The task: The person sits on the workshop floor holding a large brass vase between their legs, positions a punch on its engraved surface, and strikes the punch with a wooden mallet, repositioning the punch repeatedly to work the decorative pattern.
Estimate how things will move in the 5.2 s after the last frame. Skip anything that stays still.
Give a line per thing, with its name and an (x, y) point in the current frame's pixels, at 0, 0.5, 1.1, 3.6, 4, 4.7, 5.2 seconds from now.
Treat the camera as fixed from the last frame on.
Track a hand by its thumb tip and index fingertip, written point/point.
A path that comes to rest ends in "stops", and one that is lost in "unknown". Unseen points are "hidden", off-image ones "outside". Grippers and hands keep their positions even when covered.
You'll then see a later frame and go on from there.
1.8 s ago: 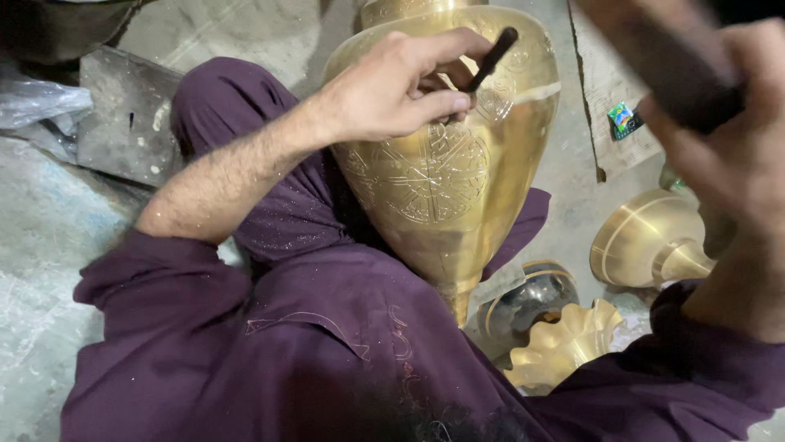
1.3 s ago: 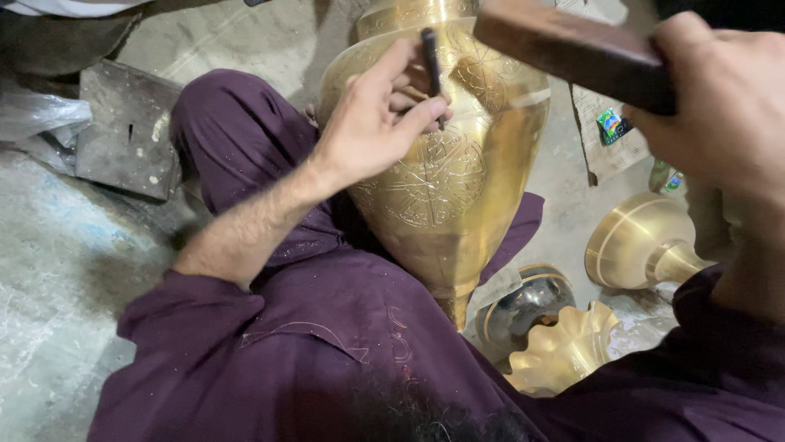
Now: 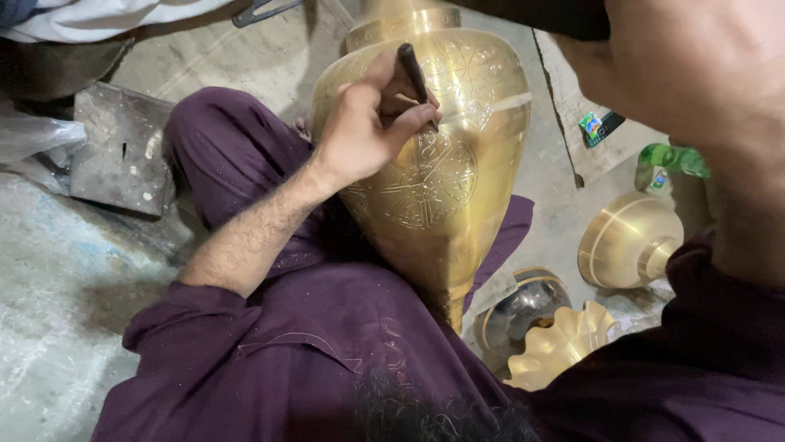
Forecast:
large engraved brass vase: (426, 166) (426, 166) (426, 166) (416, 177) (418, 177) (424, 183) (426, 193)
dark metal punch: (417, 80) (441, 75) (479, 93) hidden hidden (223, 111) (454, 183)
wooden mallet: (552, 15) (539, 26) (556, 89) (499, 180) (516, 197) (515, 203) (512, 227)
left hand: (425, 114)/(419, 75) (435, 104)/(434, 79) (458, 117)/(487, 85) (332, 26)/(345, 36) unknown
right hand: (578, 44)/(602, 10) (592, 54)/(620, 2) (556, 144)/(593, 109) (480, 173)/(460, 164) (487, 194)/(490, 189) (486, 201)/(494, 197) (486, 245)/(511, 229)

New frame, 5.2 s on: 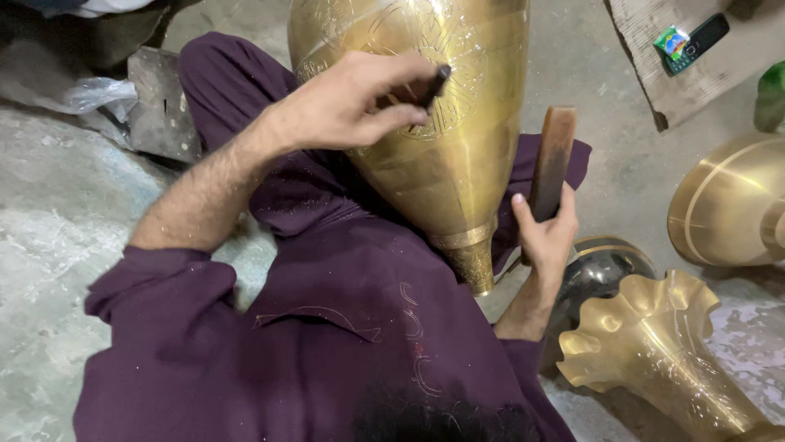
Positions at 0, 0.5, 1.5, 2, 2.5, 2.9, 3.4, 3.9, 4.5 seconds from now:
dark metal punch: (434, 86) (459, 128) (419, 102) (388, 106) (399, 107) (435, 99) (460, 148) (465, 134) (489, 87)
wooden mallet: (551, 169) (520, 173) (523, 78) (484, 65) (448, 67) (529, 92) (545, 195) (553, 177) (557, 180)
left hand: (415, 118)/(432, 81) (428, 140)/(468, 125) (412, 123)/(424, 88) (403, 123)/(386, 95) (405, 117)/(397, 96) (427, 118)/(442, 83) (429, 148)/(465, 146) (426, 142)/(472, 131) (457, 110)/(495, 78)
right hand: (518, 193)/(551, 174) (513, 214)/(550, 173) (572, 123)/(576, 53) (556, 70)/(521, 16) (543, 69)/(500, 11) (586, 125)/(599, 70) (538, 192)/(583, 183) (524, 192)/(566, 169) (506, 187)/(526, 178)

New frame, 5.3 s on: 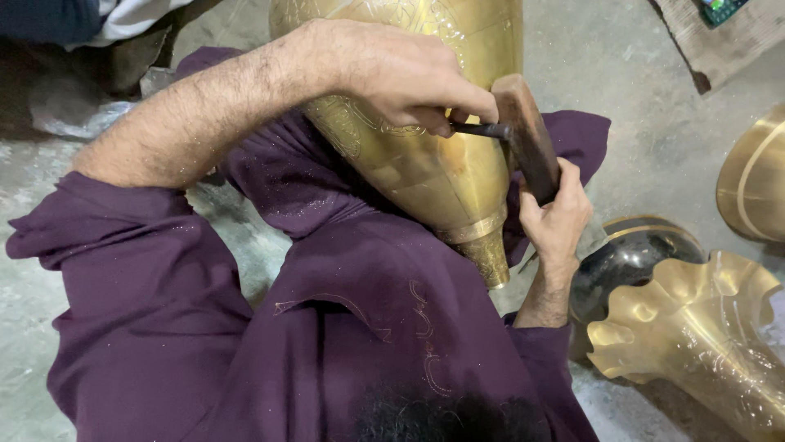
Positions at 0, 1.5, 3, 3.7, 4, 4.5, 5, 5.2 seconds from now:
dark metal punch: (478, 129) (431, 87) (432, 94) (480, 153) (475, 179) (481, 155) (490, 69) (502, 90)
wooden mallet: (529, 141) (578, 79) (547, 71) (587, 208) (551, 195) (616, 215) (596, 174) (551, 158)
left hand: (437, 137)/(486, 121) (424, 116)/(425, 77) (424, 116)/(423, 84) (448, 151)/(485, 151) (434, 172)/(480, 170) (443, 159)/(489, 158) (478, 97)/(486, 84) (470, 111)/(511, 74)
right hand: (527, 184)/(555, 160) (611, 120)/(641, 59) (597, 107)/(600, 59) (534, 178)/(586, 172) (517, 186)/(566, 179) (532, 193)/(577, 178) (532, 190)/(582, 172) (523, 188)/(555, 166)

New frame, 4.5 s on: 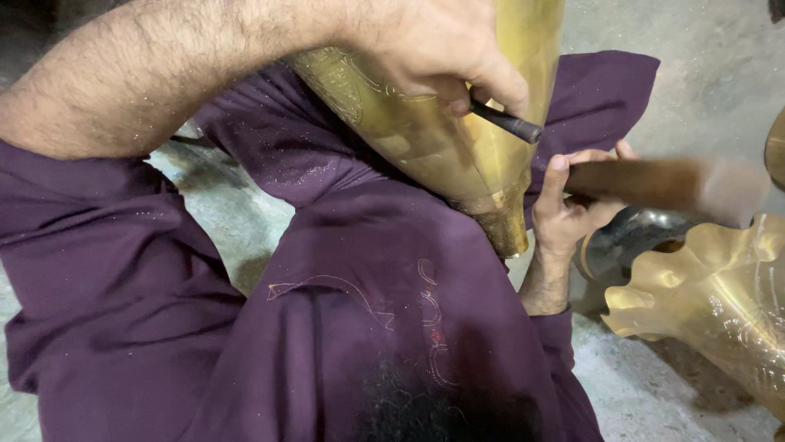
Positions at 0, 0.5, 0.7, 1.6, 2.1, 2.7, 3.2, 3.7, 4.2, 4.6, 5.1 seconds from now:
dark metal punch: (504, 120) (523, 9) (537, 38) (526, 84) (519, 83) (494, 32) (417, 32) (433, 27) (520, 59) (508, 119) (552, 40)
wooden mallet: (656, 184) (635, 131) (583, 112) (668, 120) (636, 125) (688, 26) outside outside (698, 67) (623, 192) (551, 104)
left hand: (459, 125)/(514, 123) (504, 49)/(515, 30) (494, 65)/(550, 16) (481, 104)/(543, 82) (476, 94)/(530, 80) (456, 69)/(487, 14) (433, 66)/(415, 19) (438, 66)/(425, 34) (481, 86)/(528, 49) (463, 112)/(507, 107) (509, 68)/(567, 33)
right hand: (559, 157)/(614, 140) (558, 151)/(619, 129) (547, 148)/(586, 122) (565, 152)/(640, 131) (573, 147)/(659, 113) (676, 83)/(755, 4) (693, 26)/outside (675, 64)/outside (606, 101)/(680, 54) (554, 157)/(619, 143) (549, 146)/(584, 101)

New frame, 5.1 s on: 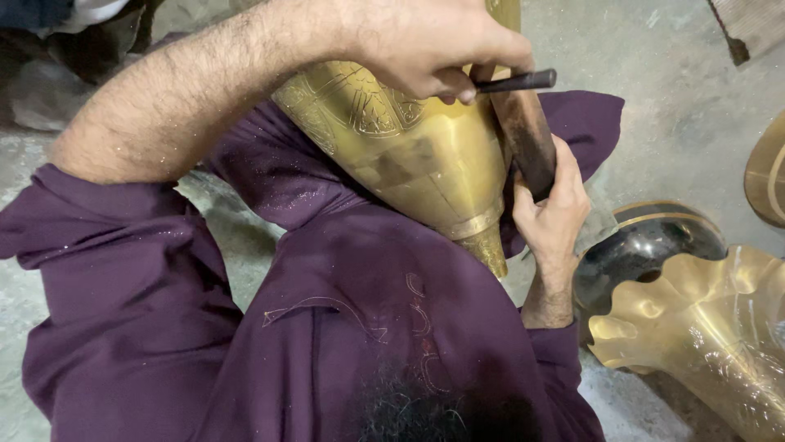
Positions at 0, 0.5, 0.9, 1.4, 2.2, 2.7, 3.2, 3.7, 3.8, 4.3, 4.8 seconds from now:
dark metal punch: (513, 82) (511, 102) (513, 78) (461, 36) (471, 33) (478, 31) (506, 100) (532, 34) (488, 31) (319, 18) (429, 28)
wooden mallet: (525, 138) (585, 139) (597, 114) (684, 42) (530, 30) (679, 36) (587, 135) (626, 212) (628, 212) (605, 126) (545, 127)
left hand: (475, 107)/(525, 77) (464, 116)/(523, 96) (470, 102)/(524, 67) (444, 75)/(458, 16) (416, 91)/(384, 40) (450, 72)/(468, 16) (459, 108)/(508, 89) (455, 61)/(516, 49) (414, 8)/outside (330, 56)/(320, 10) (397, 61)/outside
right hand: (525, 176)/(554, 136) (546, 169)/(604, 142) (575, 154)/(621, 133) (669, 94)/(712, 15) (690, 57)/(684, 14) (655, 82)/(697, 8) (546, 152)/(607, 132) (541, 173)/(604, 163) (542, 171)/(592, 161) (533, 155)/(566, 143) (532, 182)/(568, 157)

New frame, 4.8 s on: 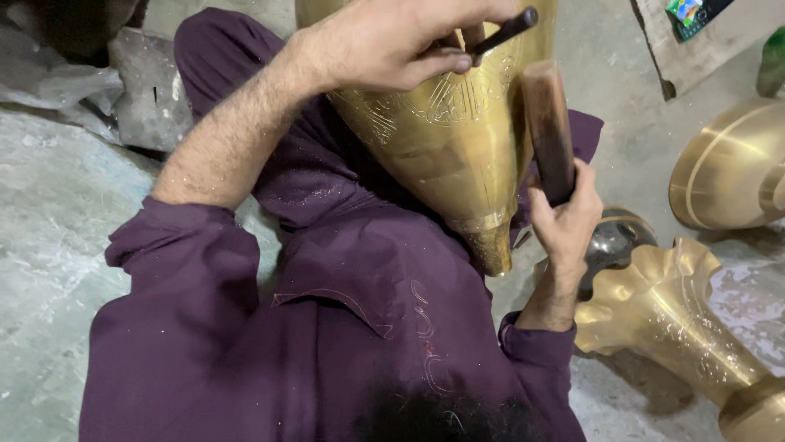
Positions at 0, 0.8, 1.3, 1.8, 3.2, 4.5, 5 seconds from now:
dark metal punch: (503, 33) (506, 69) (503, 82) (499, 91) (487, 85) (470, 40) (483, 58)
wooden mallet: (549, 135) (580, 103) (601, 133) (610, 154) (611, 144) (693, 61) (699, 68)
left hand: (462, 60)/(510, 6) (459, 80)/(521, 54) (462, 95)/(515, 74) (457, 100)/(509, 87) (450, 95)/(499, 79) (441, 68)/(476, 23) (445, 71)/(495, 44)
right hand: (537, 182)/(569, 161) (566, 140)/(618, 119) (553, 157)/(596, 150) (536, 164)/(580, 155) (547, 162)/(596, 148) (626, 110)/(677, 82) (614, 117)/(682, 73)

